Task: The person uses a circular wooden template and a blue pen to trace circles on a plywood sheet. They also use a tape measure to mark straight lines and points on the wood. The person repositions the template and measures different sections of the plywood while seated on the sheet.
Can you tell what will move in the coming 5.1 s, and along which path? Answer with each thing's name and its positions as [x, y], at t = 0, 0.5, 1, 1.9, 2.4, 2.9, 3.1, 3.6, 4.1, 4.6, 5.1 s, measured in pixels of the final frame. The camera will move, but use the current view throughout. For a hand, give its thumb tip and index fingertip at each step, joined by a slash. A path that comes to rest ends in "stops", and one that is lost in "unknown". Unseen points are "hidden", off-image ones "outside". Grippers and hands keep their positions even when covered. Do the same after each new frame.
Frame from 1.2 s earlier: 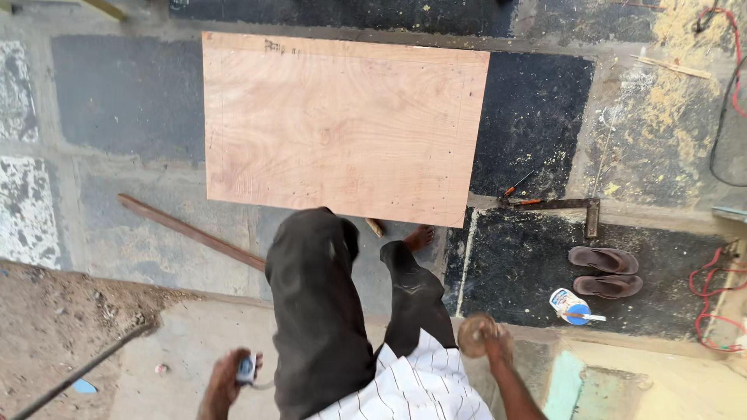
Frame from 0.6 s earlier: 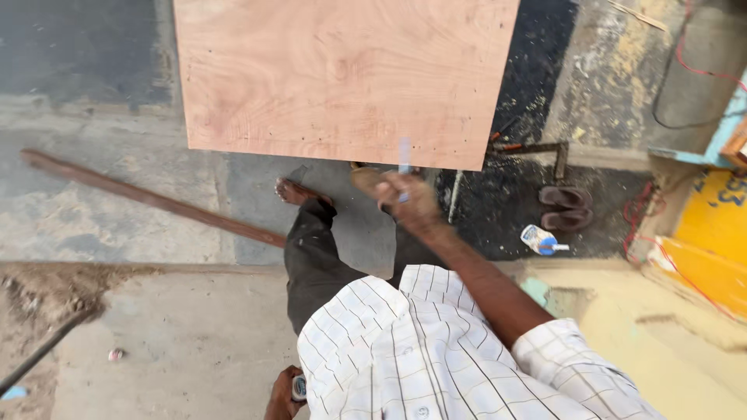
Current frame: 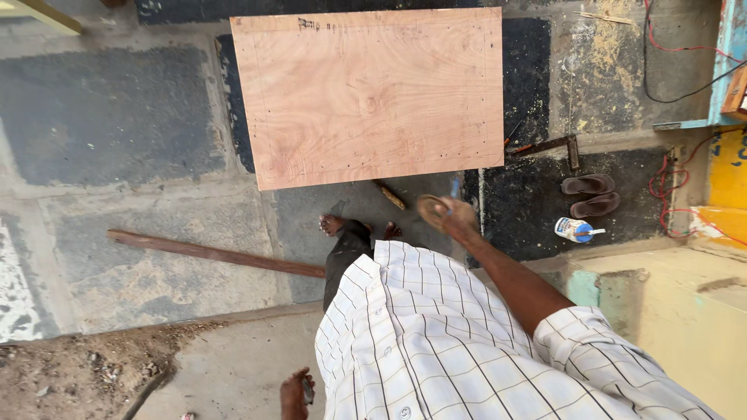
round brown disc template: [433, 211] [490, 296] [480, 330] [475, 332] [495, 241] [648, 116] [525, 71] [267, 82] [249, 81] stops
blue pen: [454, 190] hidden hidden hidden [529, 237] [728, 123] [588, 58] [260, 38] outside outside outside
blue tape measure: [307, 390] [303, 367] [302, 340] [309, 354] [313, 362] [279, 325] [255, 279] [245, 139] [230, 53] [228, 77] [224, 78]
left hand: [303, 355]/[312, 354] [299, 334]/[308, 343] [312, 310]/[314, 320] [310, 324]/[319, 330] [308, 337]/[316, 339] [269, 304]/[278, 301] [240, 258]/[249, 257] [246, 131]/[224, 123] [243, 49]/[188, 22] [228, 67]/[226, 72] [227, 66]/[228, 71]
right hand: [427, 199]/[431, 196] [493, 278]/[493, 279] [488, 314]/[491, 317] [482, 319]/[485, 321] [501, 218]/[511, 211] [681, 113]/[708, 93] [550, 57]/[562, 39] [270, 70]/[262, 56] [237, 9]/[230, 4] [216, 3]/outside outside

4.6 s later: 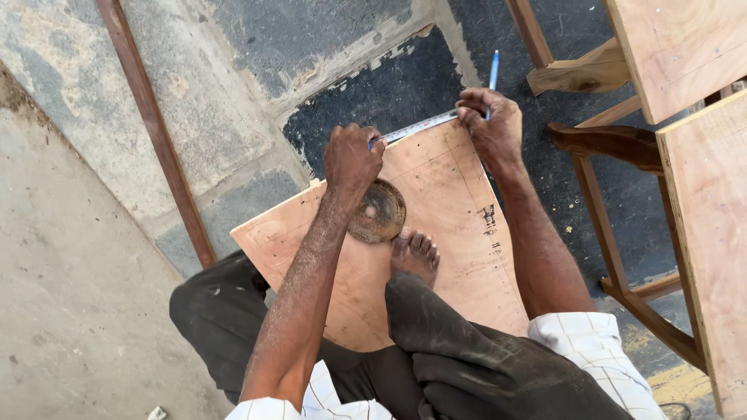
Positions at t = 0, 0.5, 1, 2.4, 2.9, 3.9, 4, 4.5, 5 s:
blue pen: [493, 82] [494, 125] [476, 126] [538, 120] [545, 158] [504, 158] [504, 158] [501, 156] [495, 192]
blue tape measure: [372, 142] [369, 136] [368, 133] [384, 137] [501, 208] [483, 202] [483, 202] [482, 201] [434, 199]
left hand: [385, 141]/[378, 136] [386, 136]/[381, 137] [384, 133]/[379, 136] [399, 135]/[399, 141] [484, 180]/[483, 192] [492, 188]/[485, 199] [492, 189]/[485, 199] [491, 190]/[485, 198] [411, 187]/[420, 187]
right hand: [464, 104]/[463, 89] [511, 118]/[488, 98] [456, 125]/[449, 115] [517, 104]/[512, 95] [529, 141]/[522, 128] [483, 146]/[482, 139] [481, 147]/[481, 140] [483, 147]/[482, 139] [482, 179]/[481, 165]

